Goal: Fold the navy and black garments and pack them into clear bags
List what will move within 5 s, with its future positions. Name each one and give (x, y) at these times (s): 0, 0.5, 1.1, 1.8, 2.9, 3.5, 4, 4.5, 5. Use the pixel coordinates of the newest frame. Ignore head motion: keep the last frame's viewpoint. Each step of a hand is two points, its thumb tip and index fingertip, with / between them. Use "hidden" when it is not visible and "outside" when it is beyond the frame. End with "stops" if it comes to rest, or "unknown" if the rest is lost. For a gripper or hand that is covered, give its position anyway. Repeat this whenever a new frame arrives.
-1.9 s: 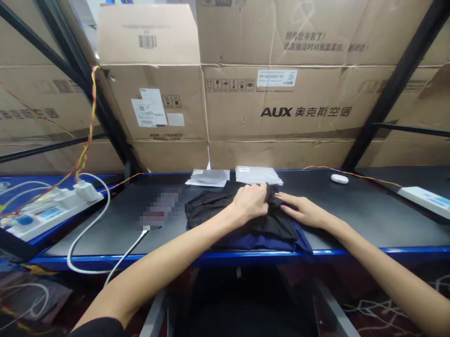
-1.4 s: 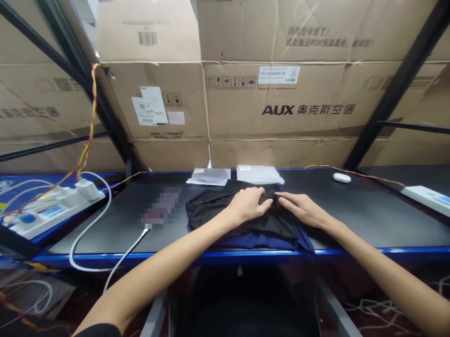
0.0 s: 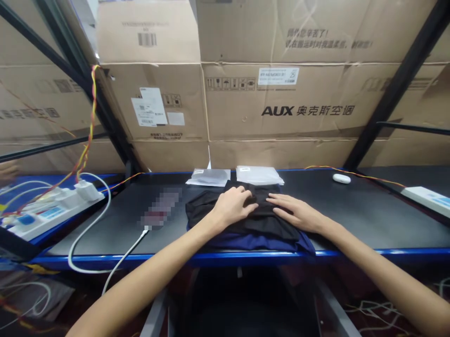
left hand: (257, 206)/(251, 201) (206, 190)/(206, 178) (220, 201)/(223, 197) (211, 220)/(217, 222) (227, 192)/(229, 191) (229, 188)/(231, 186) (240, 206)/(241, 193) (240, 211)/(242, 195) (236, 200)/(240, 192)
right hand: (276, 210)/(266, 200) (276, 211)/(267, 202) (276, 206)/(269, 202) (285, 223)/(280, 225) (275, 194)/(274, 198) (269, 190)/(272, 189) (255, 204)/(248, 192) (254, 212)/(247, 197) (255, 212)/(248, 197)

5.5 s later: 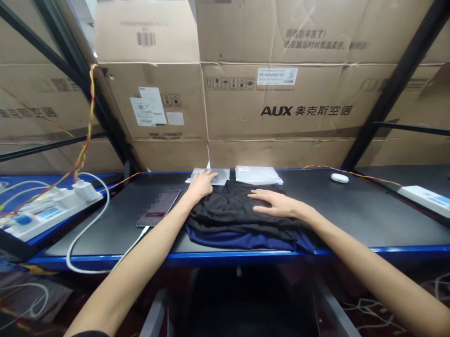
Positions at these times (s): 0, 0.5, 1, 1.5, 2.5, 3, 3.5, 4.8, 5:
clear plastic bag: (212, 176) (211, 174) (243, 189) (240, 191) (239, 189) (234, 189) (231, 188) (235, 187) (236, 187)
left hand: (209, 185)/(218, 174) (207, 175)/(214, 170) (238, 195)/(246, 189) (208, 201)/(230, 191) (215, 200)/(217, 202) (208, 192)/(214, 197) (200, 188)/(208, 190) (237, 197)/(240, 190) (233, 198)/(240, 197)
right hand: (255, 211)/(248, 196) (255, 211)/(248, 196) (259, 204)/(253, 198) (264, 203)/(258, 200) (223, 204)/(222, 206) (246, 200)/(243, 201) (262, 200)/(259, 201) (255, 203)/(255, 204) (258, 200)/(259, 202)

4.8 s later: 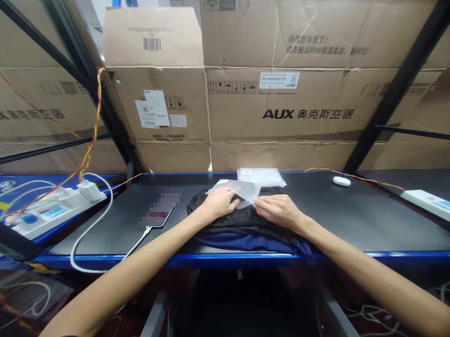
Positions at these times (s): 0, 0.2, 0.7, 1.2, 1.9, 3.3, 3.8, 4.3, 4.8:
clear plastic bag: (237, 189) (238, 189) (238, 189) (251, 176) (257, 176) stops
left hand: (238, 199)/(241, 193) (234, 200)/(241, 199) (219, 215)/(228, 214) (216, 219)/(227, 217) (211, 217)/(239, 209) (235, 202)/(256, 200) (261, 207)/(260, 196) (277, 208)/(269, 198) (258, 194)/(258, 190)
right hand: (256, 206)/(256, 207) (260, 202)/(260, 205) (261, 201)/(257, 197) (268, 178)/(256, 174) (275, 186)/(268, 183) (278, 211)/(271, 203) (278, 210)/(270, 200) (280, 206)/(271, 199) (277, 210)/(269, 198)

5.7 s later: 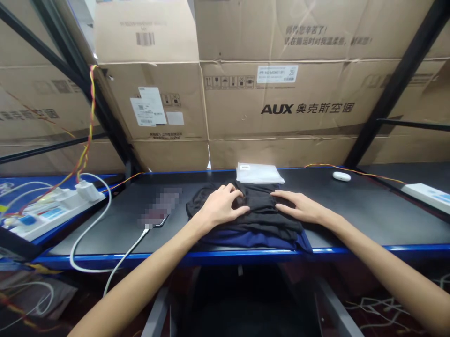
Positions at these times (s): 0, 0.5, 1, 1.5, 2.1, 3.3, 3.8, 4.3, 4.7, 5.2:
left hand: (249, 208)/(243, 198) (220, 180)/(221, 176) (195, 193)/(200, 183) (210, 196)/(214, 194) (204, 225)/(210, 226) (230, 181)/(233, 177) (237, 208)/(240, 191) stops
right hand: (277, 206)/(269, 195) (278, 206)/(269, 195) (277, 206)/(269, 195) (274, 206)/(269, 202) (292, 226)/(283, 227) (278, 186)/(279, 183) (253, 205)/(246, 191) (250, 210)/(243, 194) stops

